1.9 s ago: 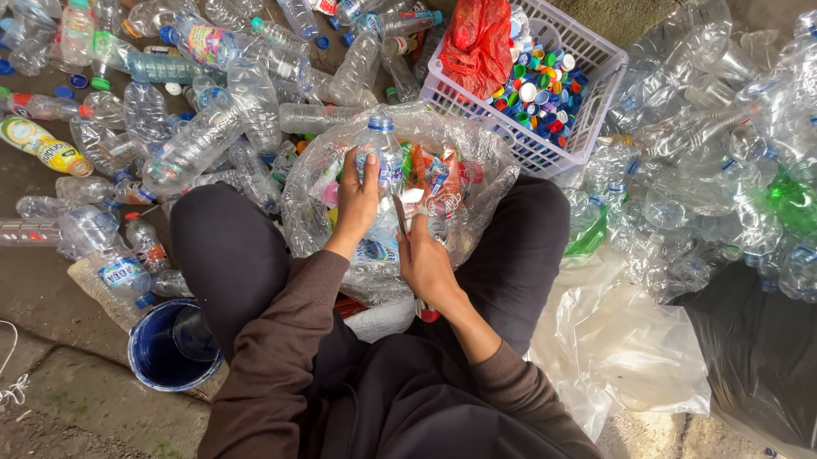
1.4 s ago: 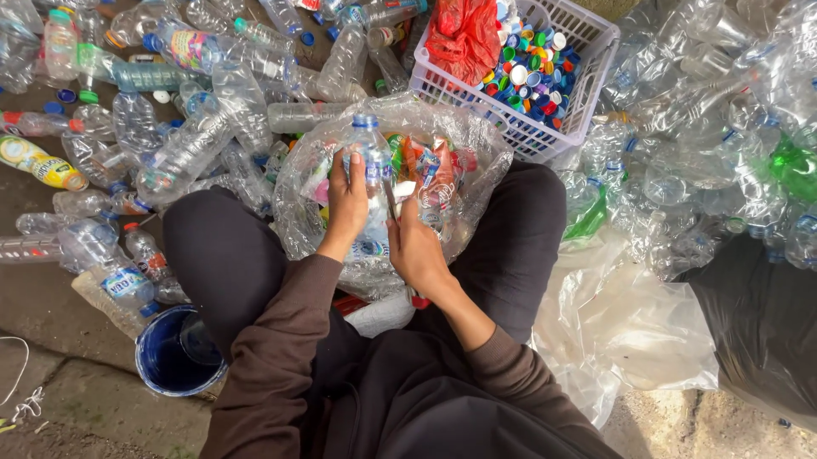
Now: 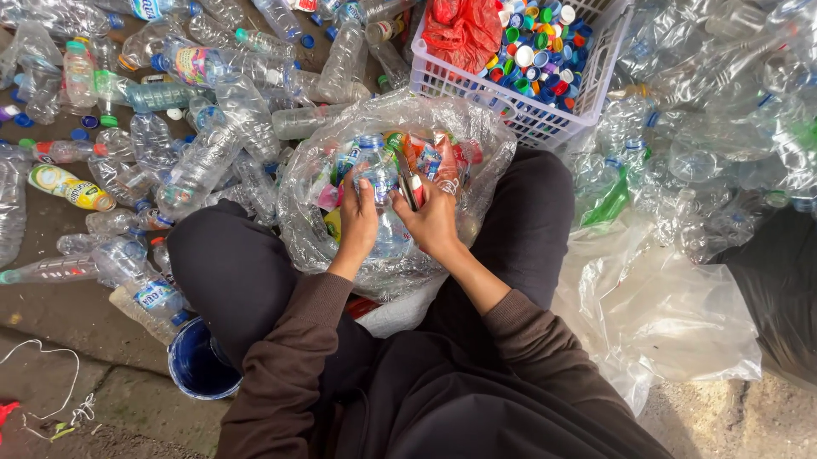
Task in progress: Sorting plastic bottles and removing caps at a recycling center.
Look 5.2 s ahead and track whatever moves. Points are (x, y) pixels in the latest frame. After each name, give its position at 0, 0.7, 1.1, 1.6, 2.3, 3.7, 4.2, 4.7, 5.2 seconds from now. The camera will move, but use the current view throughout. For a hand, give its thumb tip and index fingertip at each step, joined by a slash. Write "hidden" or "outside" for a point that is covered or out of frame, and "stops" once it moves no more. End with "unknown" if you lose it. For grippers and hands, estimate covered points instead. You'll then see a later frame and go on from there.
clear plastic bottle with blue neck ring: (375, 194) (374, 193) (379, 211) (353, 198) (386, 197) (397, 177) (385, 191) (388, 222) (395, 234)
utility knife with red end: (411, 187) (448, 179) (459, 174) (466, 184) (424, 212) (433, 210) (430, 207) (427, 201) (422, 195)
blue and white bottle label: (378, 186) (417, 169) (429, 164) (432, 160) hidden hidden (423, 161) stops
left hand: (364, 177)/(363, 161) (356, 165)/(371, 179) (353, 173)/(394, 193) (334, 198)/(350, 175) (361, 180)/(368, 187) (392, 200)/(387, 190) (381, 192)/(373, 186) (397, 209)/(382, 200) (393, 205)/(385, 205)
right hand: (390, 195)/(410, 205) (437, 172)/(439, 182) (450, 166)/(454, 172) (445, 177)/(449, 165) (390, 213)/(411, 211) (406, 203)/(419, 213) (401, 213)/(420, 218) (398, 215)/(407, 213) (394, 215)/(407, 211)

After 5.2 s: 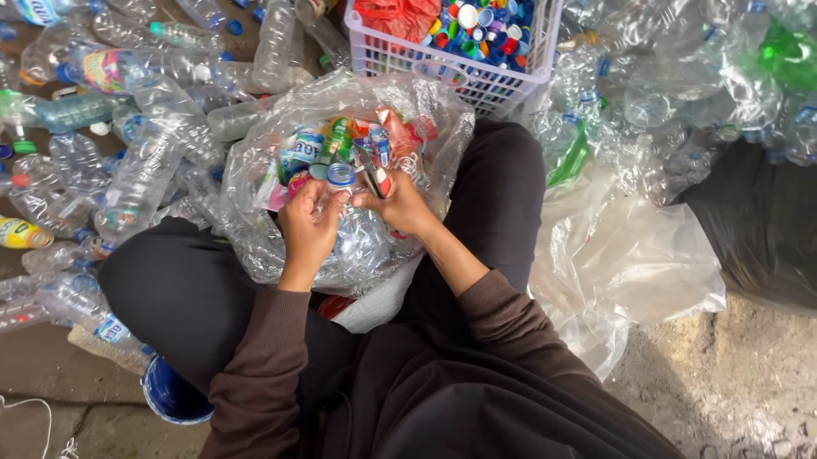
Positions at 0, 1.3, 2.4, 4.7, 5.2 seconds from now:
utility knife with red end: (377, 179) (575, 127) (446, 50) hidden (495, 45)
left hand: (347, 193)/(338, 194) (122, 87)/(108, 72) (275, 10)/outside unknown
right hand: (350, 203)/(363, 197) (611, 86)/(608, 89) (461, 13)/(452, 9) unknown

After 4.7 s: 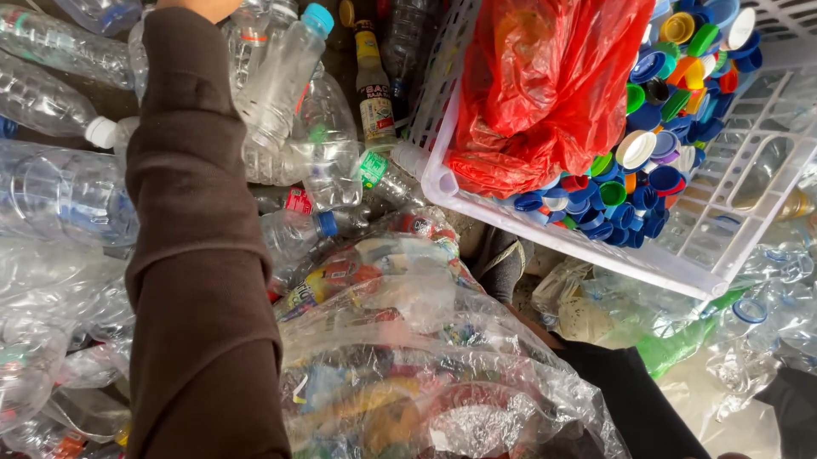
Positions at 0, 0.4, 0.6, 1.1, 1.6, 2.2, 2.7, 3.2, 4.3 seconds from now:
small clear bottle with red label: hidden (276, 49) (215, 28) outside outside outside outside outside outside

